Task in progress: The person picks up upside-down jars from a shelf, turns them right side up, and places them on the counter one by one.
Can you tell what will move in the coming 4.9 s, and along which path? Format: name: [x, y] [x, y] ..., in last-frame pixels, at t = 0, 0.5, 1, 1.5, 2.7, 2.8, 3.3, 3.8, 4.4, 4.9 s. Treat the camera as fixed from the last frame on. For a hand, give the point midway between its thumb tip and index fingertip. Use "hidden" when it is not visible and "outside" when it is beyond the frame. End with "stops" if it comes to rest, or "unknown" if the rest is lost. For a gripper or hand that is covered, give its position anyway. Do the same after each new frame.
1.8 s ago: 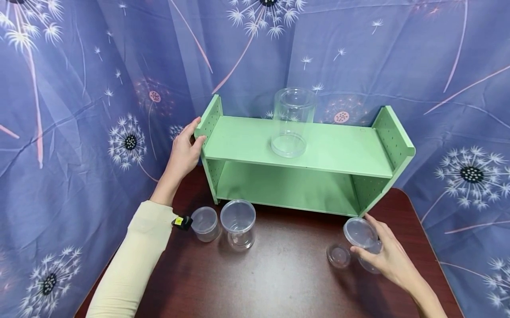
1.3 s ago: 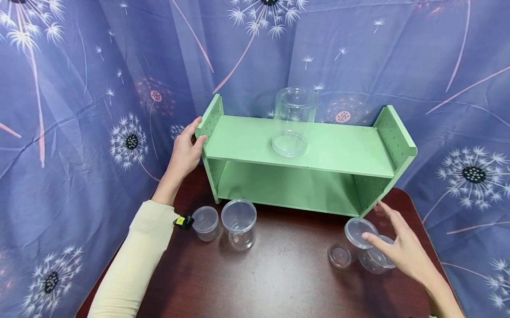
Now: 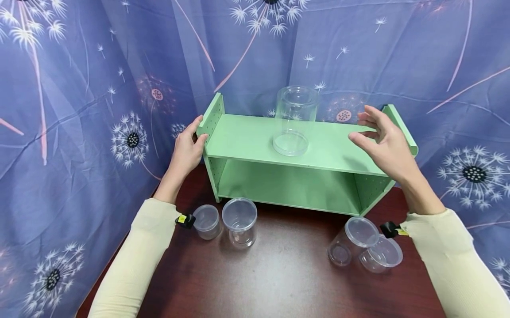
large clear plastic jar with lid: [294, 121] [294, 121] [294, 121] [294, 121] [301, 123] [304, 123] [327, 126] [350, 137] [357, 165] [351, 184]
left hand: [206, 124] [207, 124] [207, 124] [207, 124] [207, 124] [207, 124] [207, 124] [207, 124] [208, 123] [195, 125]
right hand: [360, 120] [339, 107] [319, 102] [308, 102] [312, 102] [315, 103] [341, 108] [371, 123] [380, 152] [374, 172]

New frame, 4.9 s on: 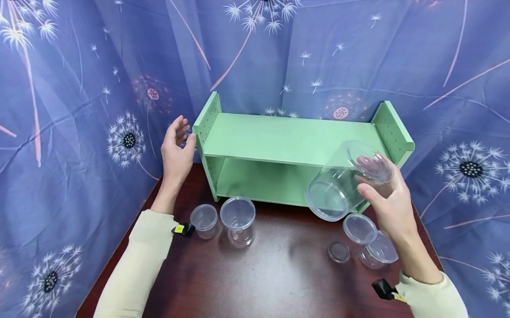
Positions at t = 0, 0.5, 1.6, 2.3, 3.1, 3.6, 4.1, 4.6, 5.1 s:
large clear plastic jar with lid: [347, 181] [339, 193] [320, 205] [313, 210] [306, 210] [301, 208] [292, 204] [281, 200] [272, 194]
left hand: [191, 125] [196, 146] [269, 205] [282, 218] [280, 215] [273, 212] [262, 204] [252, 196] [243, 189]
right hand: [370, 169] [364, 182] [347, 196] [340, 202] [339, 204] [333, 204] [349, 199] [396, 175] [426, 146]

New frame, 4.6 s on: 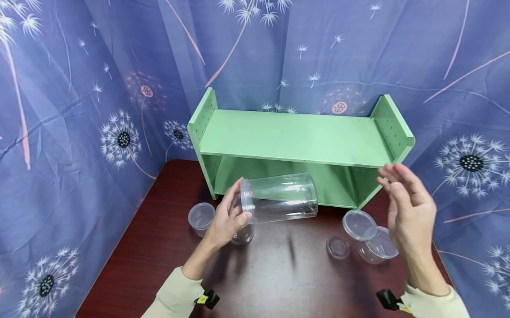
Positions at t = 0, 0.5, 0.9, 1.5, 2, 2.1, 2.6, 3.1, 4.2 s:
large clear plastic jar with lid: [279, 198] [270, 193] [268, 189] [272, 194] [279, 199] [281, 201] [285, 208] [290, 222] [295, 231]
left hand: [249, 195] [240, 188] [239, 182] [250, 183] [267, 185] [270, 186] [283, 194] [293, 209] [303, 223]
right hand: [396, 173] [427, 142] [415, 132] stops

